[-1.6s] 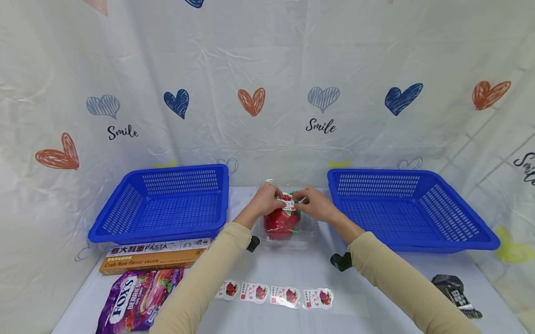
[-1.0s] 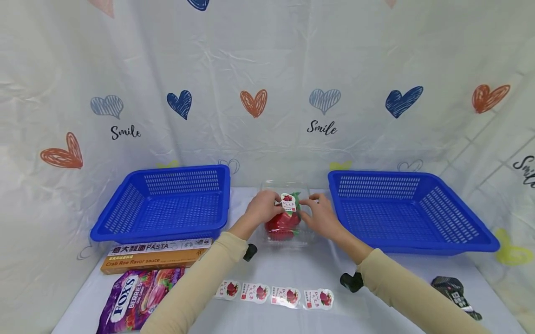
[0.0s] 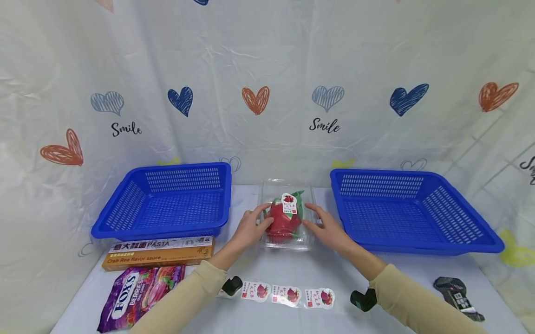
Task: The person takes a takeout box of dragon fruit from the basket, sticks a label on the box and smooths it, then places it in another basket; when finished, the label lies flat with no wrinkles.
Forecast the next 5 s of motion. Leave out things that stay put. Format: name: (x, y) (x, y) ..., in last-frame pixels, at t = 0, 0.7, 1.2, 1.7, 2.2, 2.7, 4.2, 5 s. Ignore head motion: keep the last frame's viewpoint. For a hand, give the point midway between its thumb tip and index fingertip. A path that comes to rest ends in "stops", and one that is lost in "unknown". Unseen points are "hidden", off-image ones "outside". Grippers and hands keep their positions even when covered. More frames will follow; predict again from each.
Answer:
clear plastic box of dragon fruit: (288, 216) (285, 219) (285, 220) (285, 220) (286, 219) (287, 213) (318, 196) (342, 192)
left hand: (279, 212) (278, 217) (278, 217) (278, 217) (277, 219) (278, 214) (297, 196) (309, 206)
right hand: (312, 213) (311, 217) (311, 215) (310, 214) (309, 212) (312, 205) (349, 184) (376, 181)

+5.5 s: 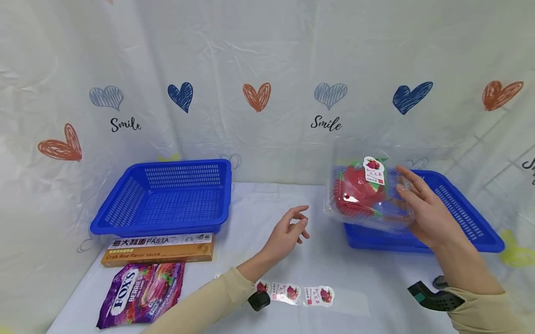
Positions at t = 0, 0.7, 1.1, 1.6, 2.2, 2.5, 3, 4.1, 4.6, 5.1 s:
clear plastic box of dragon fruit: (368, 187) (401, 190) (400, 193) (401, 198) (395, 202) (391, 203) (385, 206) stops
left hand: (316, 213) (341, 213) (354, 214) (360, 215) stops
right hand: (408, 176) (439, 179) (438, 183) (438, 186) (430, 187) (426, 189) (415, 190) (409, 201) stops

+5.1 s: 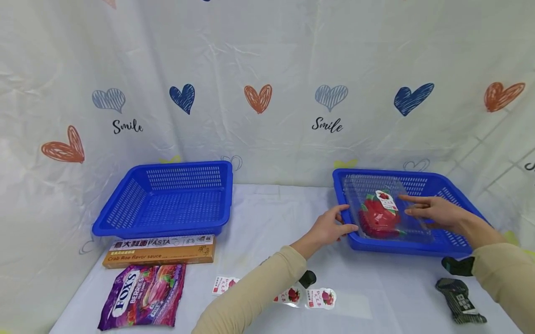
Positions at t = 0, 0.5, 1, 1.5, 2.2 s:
left hand: (361, 217) (361, 217) (361, 217) (361, 216) (346, 210)

